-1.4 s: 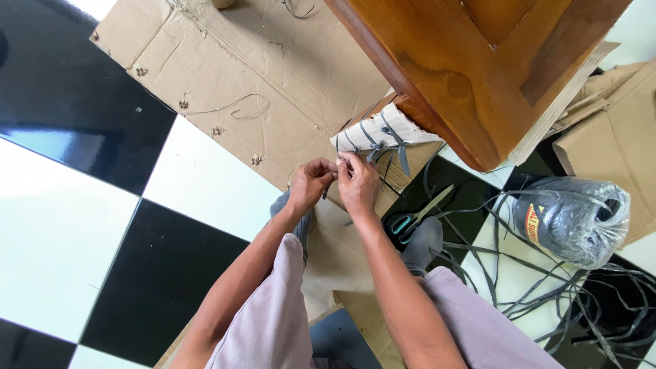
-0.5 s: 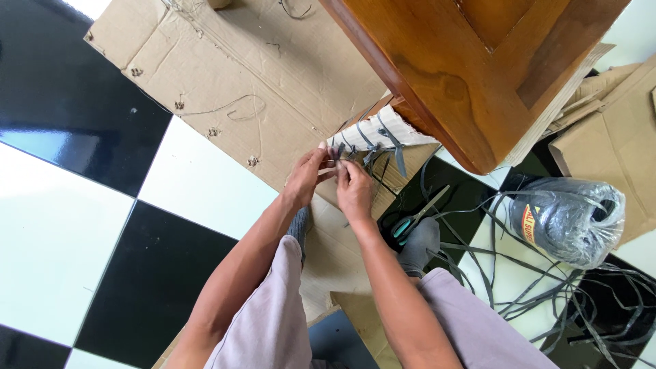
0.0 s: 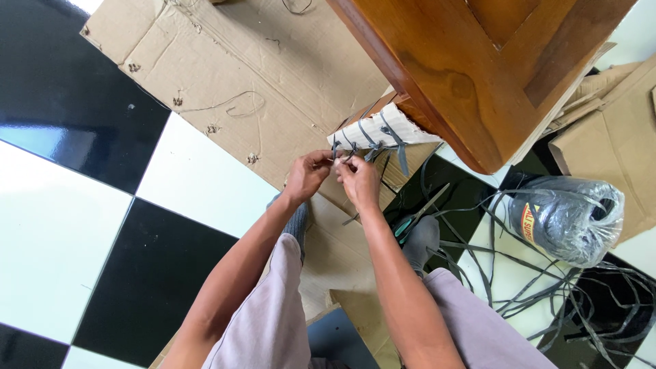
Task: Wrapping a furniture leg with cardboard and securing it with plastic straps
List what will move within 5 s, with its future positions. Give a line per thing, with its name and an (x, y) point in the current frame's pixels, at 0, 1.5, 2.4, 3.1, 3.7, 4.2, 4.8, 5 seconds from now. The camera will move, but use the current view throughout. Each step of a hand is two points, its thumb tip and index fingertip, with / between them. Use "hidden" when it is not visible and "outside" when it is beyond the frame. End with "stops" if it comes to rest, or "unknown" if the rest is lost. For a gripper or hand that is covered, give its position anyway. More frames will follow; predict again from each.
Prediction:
short black plastic tie strap: (335, 154) (343, 160) (349, 158) stops
left hand: (330, 170)/(339, 158) (345, 171)/(344, 172) (343, 177)/(344, 166) (338, 147)/(346, 153) (350, 157)/(348, 152) (349, 158)/(348, 150) (350, 155)/(348, 150) (345, 153)/(345, 149)
right hand: (338, 164)/(337, 164) (342, 172)/(342, 174) (353, 160)/(352, 160) (353, 161)/(353, 158) (358, 161)/(355, 157) (350, 163)/(351, 159) (356, 164)/(352, 158) (356, 165)/(354, 159)

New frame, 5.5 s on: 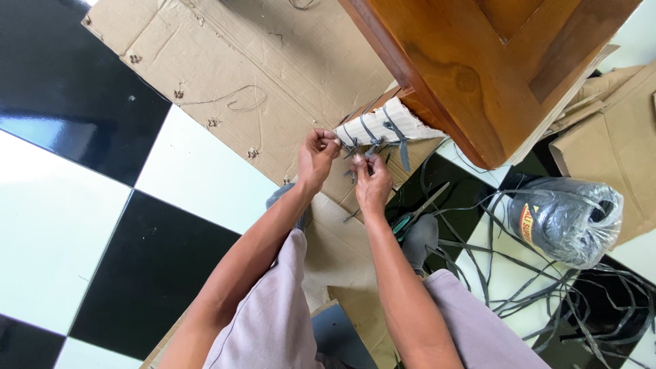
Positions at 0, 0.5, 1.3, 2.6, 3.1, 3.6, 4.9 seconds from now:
short black plastic tie strap: (347, 149) (348, 147) (354, 151) (356, 148) (379, 149) (379, 149) hidden
bunch of cut black plastic straps: (388, 161) (388, 161) (388, 161) (388, 161) (388, 161) (388, 161) (506, 143)
left hand: (339, 140)/(335, 135) (336, 140)/(329, 134) (354, 151)/(355, 152) (347, 155)/(345, 152) (341, 164)/(343, 157) (331, 160)/(339, 152) (420, 181)/(413, 167)
right hand: (357, 158)/(356, 161) (357, 162)/(354, 167) (348, 170)/(348, 173) (355, 185)/(358, 177) (376, 189)/(383, 179) (386, 200)/(401, 184) (402, 152)/(426, 153)

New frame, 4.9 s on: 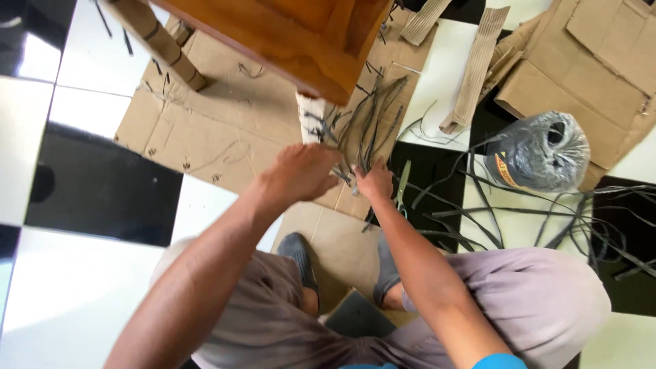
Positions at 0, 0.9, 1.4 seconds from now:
bunch of cut black plastic straps: (375, 123) (409, 124) (422, 138)
left hand: (335, 177)/(330, 168) (338, 190)/(337, 173) (274, 158)/(283, 156)
right hand: (355, 165)/(381, 159) (410, 154)/(416, 152) (406, 118)/(425, 112)

